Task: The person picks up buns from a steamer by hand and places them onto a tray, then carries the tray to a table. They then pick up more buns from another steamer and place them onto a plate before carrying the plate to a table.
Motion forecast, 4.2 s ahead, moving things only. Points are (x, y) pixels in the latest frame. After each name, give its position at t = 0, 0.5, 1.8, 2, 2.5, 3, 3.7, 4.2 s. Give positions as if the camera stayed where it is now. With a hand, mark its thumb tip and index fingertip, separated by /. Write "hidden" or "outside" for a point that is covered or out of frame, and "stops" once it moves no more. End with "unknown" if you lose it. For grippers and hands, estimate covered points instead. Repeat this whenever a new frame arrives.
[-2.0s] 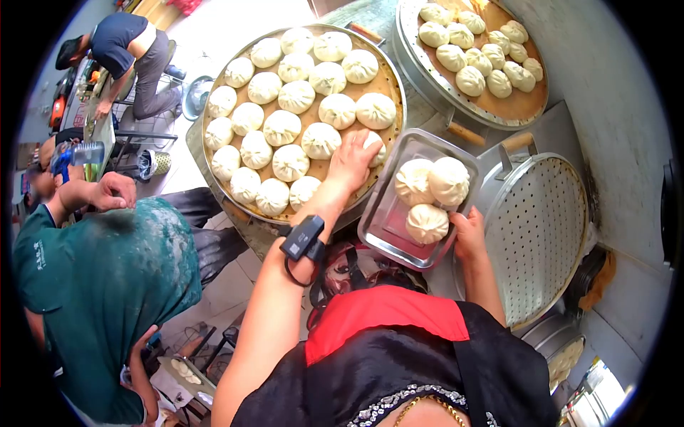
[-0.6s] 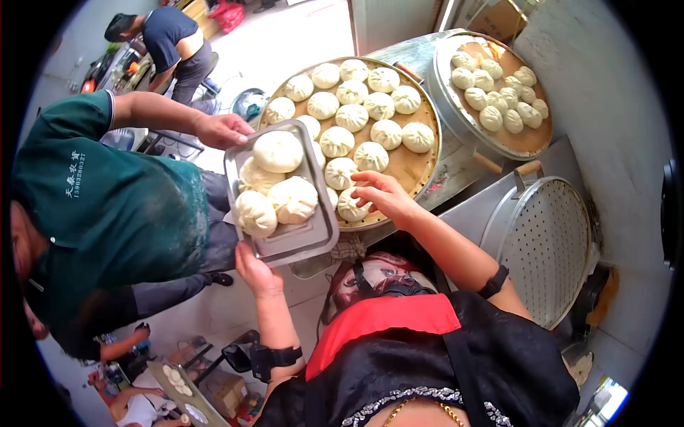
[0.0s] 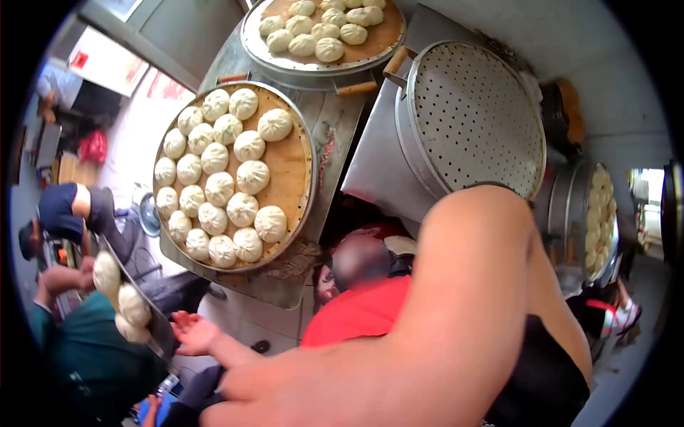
empty perforated metal steamer tier: (476, 123) (476, 123) (472, 161) (472, 161) (475, 144) (471, 135) (448, 142) (420, 194)
metal steamer tier filled with buns: (596, 222) (596, 222) (598, 224) (594, 221) (600, 216) (608, 213) hidden hidden
left hand: (181, 346)/(177, 320) (416, 191)/(400, 180) (464, 188)/(439, 181) (463, 188)/(438, 181) (458, 189)/(436, 180) (446, 195)/(425, 185) (455, 224)/(435, 208) (416, 324)/(390, 304)
right hand: outside (568, 196)/(572, 181) (605, 237)/(608, 235) (593, 236)/(597, 233) (576, 239)/(581, 237) (577, 200)/(584, 190) (520, 161)/(514, 158) (510, 217)/(506, 219)

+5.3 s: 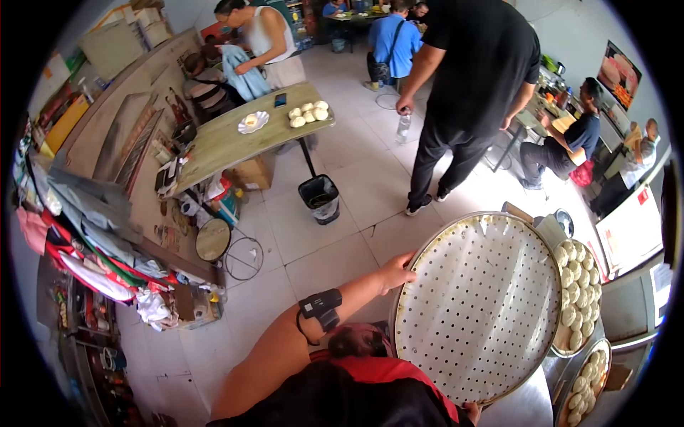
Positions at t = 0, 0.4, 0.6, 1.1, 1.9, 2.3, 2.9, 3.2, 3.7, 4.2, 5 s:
empty perforated metal steamer tier: (477, 310) (451, 302) (435, 287) (393, 214) (384, 181) (380, 185) (352, 164) (330, 151) (327, 143) (360, 222) outside
white scalloped plate: (253, 122) (253, 122) (253, 122) (253, 122) (253, 122) (253, 122) (253, 122) (259, 122) (254, 143) (264, 162) (365, 212)
partly eaten bun: (251, 120) (251, 120) (251, 120) (251, 120) (251, 120) (251, 120) (251, 120) (257, 121) (252, 141) (263, 158) (368, 203)
left hand: (415, 279)/(425, 256) (380, 277)/(384, 265) (352, 251)/(353, 249) (300, 148)/(300, 155) (299, 128)/(302, 131) (300, 128)/(304, 134) (249, 144)/(248, 146) (248, 124)/(247, 123) (239, 145)/(240, 143) (241, 164)/(242, 162) (337, 203)/(341, 203)
right hand: (465, 401)/(471, 395) (460, 384)/(461, 381) (448, 371)/(449, 368) (385, 266)/(387, 269) (372, 221)/(373, 227) (382, 220)/(383, 227) (353, 194)/(355, 202) (310, 182)/(314, 190) (294, 188)/(297, 195) (305, 304)/(314, 300) outside

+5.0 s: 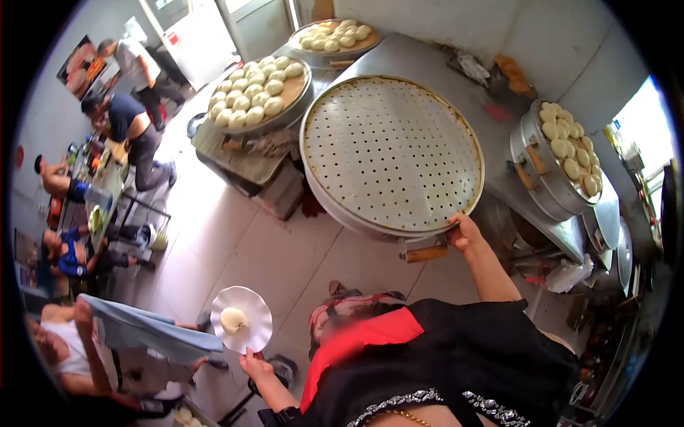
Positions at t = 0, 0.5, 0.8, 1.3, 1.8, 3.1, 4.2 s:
empty perforated metal steamer tier: (391, 156) (413, 75) (407, 60) (400, 75) (400, 75) (400, 75) hidden
white scalloped plate: (242, 319) (263, 247) (319, 230) (371, 191) (437, 143) hidden hidden
partly eaten bun: (233, 319) (254, 244) (308, 227) (365, 183) (438, 133) hidden hidden
left hand: (246, 345)/(244, 342) (265, 270)/(261, 267) (325, 251)/(318, 247) (366, 216)/(363, 214) (372, 258)/(366, 259) (389, 343)/(386, 342) outside
right hand: (450, 217)/(444, 209) (435, 117)/(433, 121) (422, 96)/(424, 103) (394, 166)/(382, 168) (458, 147)/(452, 141) (370, 201)/(355, 188) outside

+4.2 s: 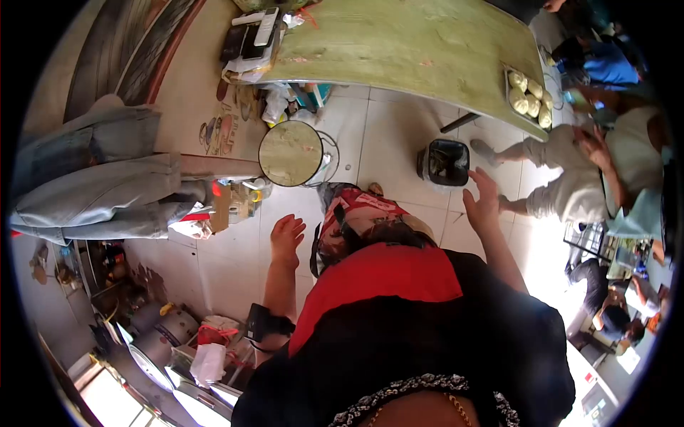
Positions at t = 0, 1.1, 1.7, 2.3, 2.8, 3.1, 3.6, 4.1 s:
left hand: (293, 218)/(293, 215) (315, 124)/(317, 126) (295, 67)/(297, 68) (259, 107)/(261, 113) (262, 101)/(264, 109) (266, 91)/(267, 96) (335, 63)/(333, 65) (422, 116)/(410, 118)
right hand: (469, 192)/(472, 174) (443, 165)/(448, 146) (348, 30)/(348, 18) outside outside (335, 25)/(338, 40) (479, 133)/(481, 130) (520, 136)/(526, 132)

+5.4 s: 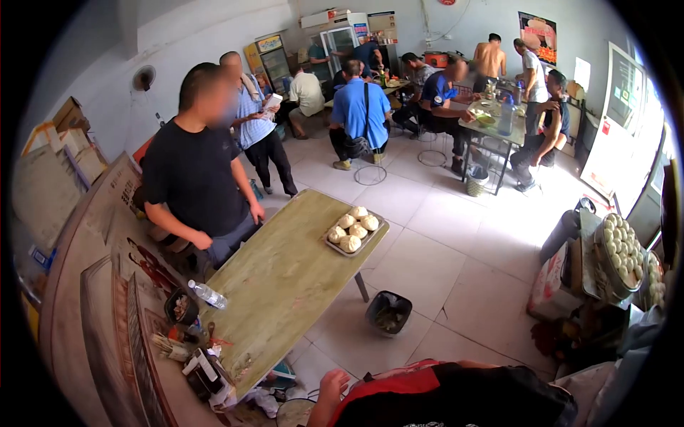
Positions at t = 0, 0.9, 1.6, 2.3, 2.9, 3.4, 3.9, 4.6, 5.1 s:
left hand: (341, 372)/(341, 369) (479, 360)/(477, 357) (515, 287)/(513, 289) (563, 248)/(561, 250) (579, 246)/(576, 249) (594, 240)/(591, 242) (611, 254)/(608, 254) (606, 275)/(603, 276) (609, 279)/(607, 279)
right hand: (437, 367)/(439, 356) (529, 377)/(530, 376) (541, 358)/(540, 359) (601, 290)/(602, 291) (625, 265)/(630, 269) (640, 252)/(642, 252) unknown

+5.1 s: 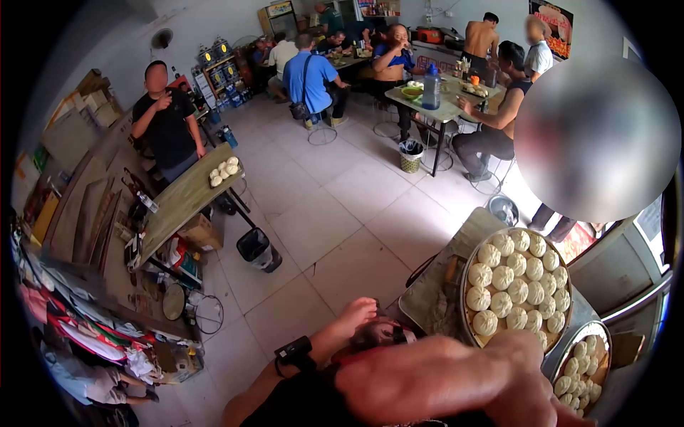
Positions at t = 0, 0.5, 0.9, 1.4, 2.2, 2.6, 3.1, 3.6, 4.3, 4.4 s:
left hand: (374, 304)/(376, 303) (420, 301)/(422, 289) (437, 306)/(445, 279) (338, 304)/(344, 283) (313, 396)/(320, 373) (267, 418)/(278, 399) (234, 404)/(246, 391) outside outside outside
right hand: outside (434, 373)/(430, 363) (389, 409)/(394, 400) (357, 397)/(370, 391) outside outside outside outside unknown

